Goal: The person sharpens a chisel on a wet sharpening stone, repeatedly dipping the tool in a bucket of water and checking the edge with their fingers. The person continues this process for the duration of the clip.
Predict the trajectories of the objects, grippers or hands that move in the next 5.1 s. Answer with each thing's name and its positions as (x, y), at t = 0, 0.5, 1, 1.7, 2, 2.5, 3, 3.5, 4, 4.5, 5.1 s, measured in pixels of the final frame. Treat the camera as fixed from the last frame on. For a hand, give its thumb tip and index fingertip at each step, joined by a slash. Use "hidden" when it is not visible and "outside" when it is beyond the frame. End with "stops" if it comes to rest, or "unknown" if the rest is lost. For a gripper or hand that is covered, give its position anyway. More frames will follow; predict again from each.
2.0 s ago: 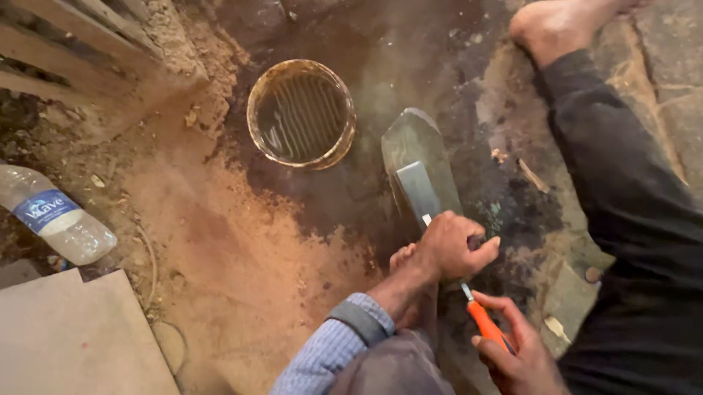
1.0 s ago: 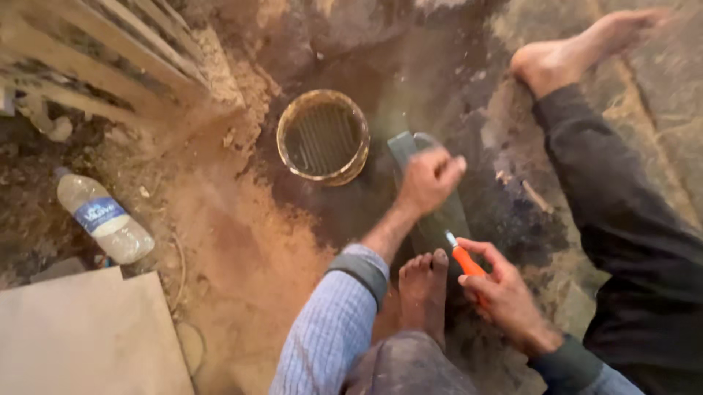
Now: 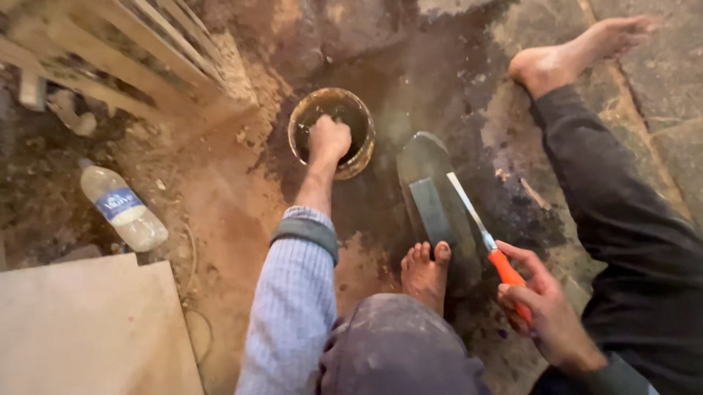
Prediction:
narrow chisel with orange handle: (488, 240) (369, 168) (509, 251) (664, 301) (586, 238) (676, 292) (691, 297) outside (692, 300) (660, 273) outside
left hand: (339, 107)/(339, 114) (357, 129)/(351, 111) (528, 117)/(492, 102) unknown
right hand: (500, 289)/(493, 249) (395, 218)/(377, 170) (490, 311)/(500, 235) (593, 321)/(587, 268) (602, 309)/(591, 256) (604, 309)/(562, 259) (598, 306)/(588, 272) (590, 291)/(641, 267) (575, 303)/(591, 276) (562, 279)/(596, 251) outside/(648, 366)

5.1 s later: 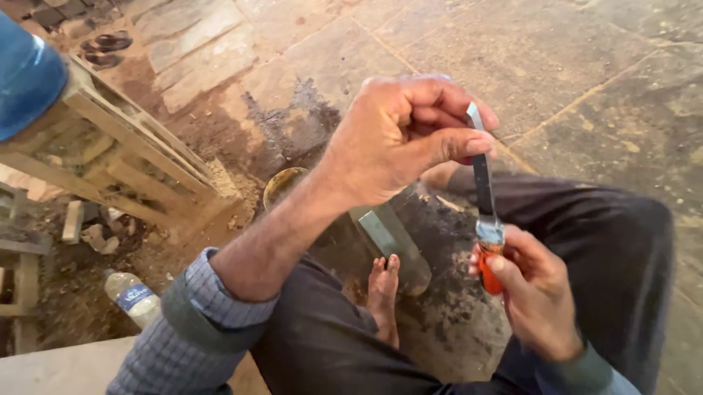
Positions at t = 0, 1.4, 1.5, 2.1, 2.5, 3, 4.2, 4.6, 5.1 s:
narrow chisel with orange handle: (487, 211) (439, 306) (441, 308) (446, 304) (429, 269) (417, 257) (439, 289) (426, 267) (422, 261)
left hand: (474, 144)/(483, 129) (332, 204)/(328, 207) (358, 211)/(358, 214) (453, 268)/(440, 283) (433, 240)/(429, 249) (423, 227)/(416, 238) (436, 245)/(432, 259) (420, 221)/(417, 235) (421, 222)/(416, 231)
right hand: (492, 262)/(485, 239) (462, 341)/(452, 309) (464, 345)/(455, 312) (473, 342)/(469, 319) (454, 302)/(448, 284) (440, 287)/(433, 271) (468, 329)/(466, 310) (460, 304)/(455, 288) (450, 289)/(446, 275)

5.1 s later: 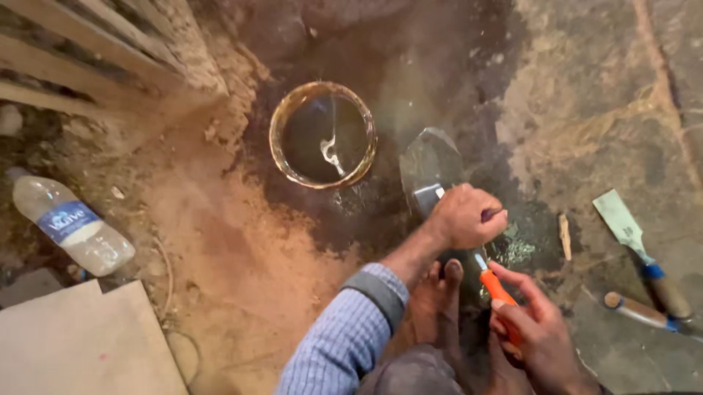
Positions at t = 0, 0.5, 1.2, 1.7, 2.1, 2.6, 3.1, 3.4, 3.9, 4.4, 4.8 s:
narrow chisel with orange handle: (480, 261) (480, 258) (487, 280) (484, 278) (486, 276) (480, 272) (477, 285) (479, 300) (471, 276) (469, 280) (469, 263)
left hand: (504, 216)/(487, 220) (499, 211)/(485, 215) (510, 238)/(499, 244) (508, 242)/(495, 244) (497, 229)/(485, 232) (505, 227)/(482, 244) (496, 239)/(478, 250) (502, 259)/(485, 267) (491, 231)/(486, 242) (490, 245)/(477, 252) (485, 218)/(469, 224)
right hand: (507, 312)/(502, 283) (507, 299)/(496, 272) (515, 323)/(506, 295) (511, 327)/(503, 299) (512, 322)/(500, 292) (502, 313)/(490, 285) (497, 327)/(490, 298) (498, 340)/(490, 310) (495, 319)/(488, 292) (498, 327)/(492, 300) (495, 304)/(487, 280)

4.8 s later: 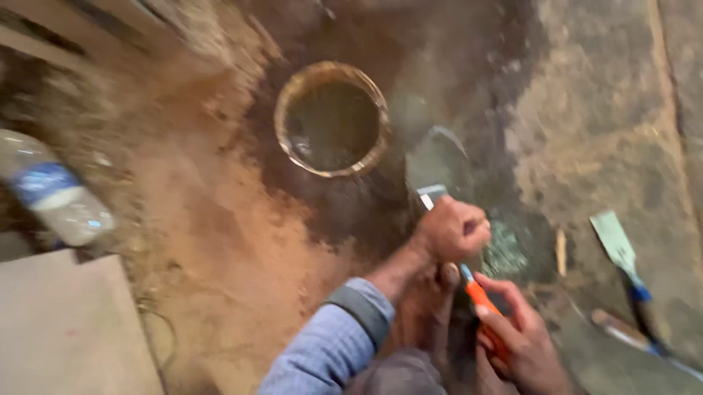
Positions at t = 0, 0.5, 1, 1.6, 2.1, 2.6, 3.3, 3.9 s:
narrow chisel with orange handle: (465, 271) (460, 271) (466, 295) (464, 277) (469, 283) (473, 293) (475, 309) (490, 315)
left hand: (487, 228)/(469, 233) (478, 232)/(457, 237) (485, 257)/(476, 262) (484, 240)/(468, 244) (489, 244)/(472, 248) (497, 253)/(484, 257) (508, 266)/(480, 269) (440, 181)/(430, 149)
right hand: (486, 315)/(479, 289) (474, 310)/(472, 284) (481, 338)/(480, 307) (478, 323)/(474, 294) (486, 326)/(483, 302) (489, 343)/(487, 314) (479, 350)/(482, 313) (504, 371)/(507, 333)

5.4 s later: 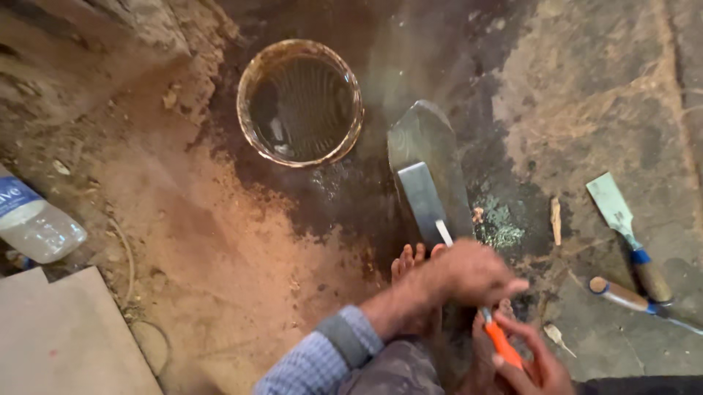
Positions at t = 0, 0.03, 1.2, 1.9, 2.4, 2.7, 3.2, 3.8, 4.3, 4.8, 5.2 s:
narrow chisel with orange handle: (484, 312) (483, 301) (474, 250) (462, 245) (456, 249) (466, 308) (468, 315) (473, 294) (483, 310) (486, 316) (471, 262)
left hand: (524, 282)/(497, 285) (519, 268)/(492, 273) (505, 217)/(479, 224) (493, 213)/(466, 215) (482, 205)/(459, 208) (489, 267)/(465, 269) (492, 266)/(467, 268) (495, 242)/(467, 252) (501, 263)/(483, 265) (502, 264)/(488, 266) (499, 221)/(486, 227)
right hand: (497, 330)/(501, 300) (496, 325)/(498, 292) (502, 313)/(502, 280) (484, 299)/(481, 270) (477, 294)/(474, 264) (474, 333)/(474, 301) (480, 338)/(479, 303) (484, 330)/(486, 297) (493, 346)/(490, 312) (496, 339)/(490, 306) (495, 307)/(492, 274)

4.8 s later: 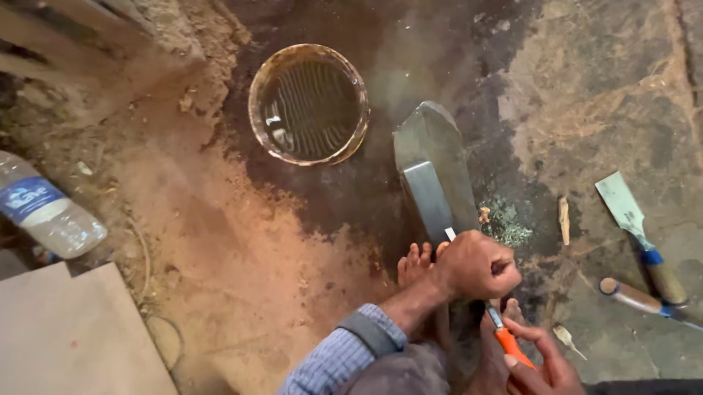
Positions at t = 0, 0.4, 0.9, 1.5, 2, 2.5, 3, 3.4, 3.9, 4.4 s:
narrow chisel with orange handle: (494, 317) (478, 261) (477, 255) (471, 244) (474, 238) (473, 240) (482, 282) (486, 281) (493, 312) (493, 313)
left hand: (510, 264)/(495, 267) (506, 221)/(492, 227) (495, 207)/(474, 211) (490, 192)/(482, 200) (492, 184)/(476, 191) (485, 184)/(469, 189) (486, 216)/(473, 223) (499, 229)/(492, 233) (502, 250)/(488, 256) (502, 248)/(487, 251)
right hand: (505, 341)/(499, 308) (502, 307)/(498, 274) (500, 303)/(491, 277) (497, 286)/(492, 260) (493, 283)/(484, 254) (495, 281)/(489, 260) (500, 323)/(496, 296) (506, 321)/(499, 285) (507, 339)/(501, 307) (507, 345)/(501, 309)

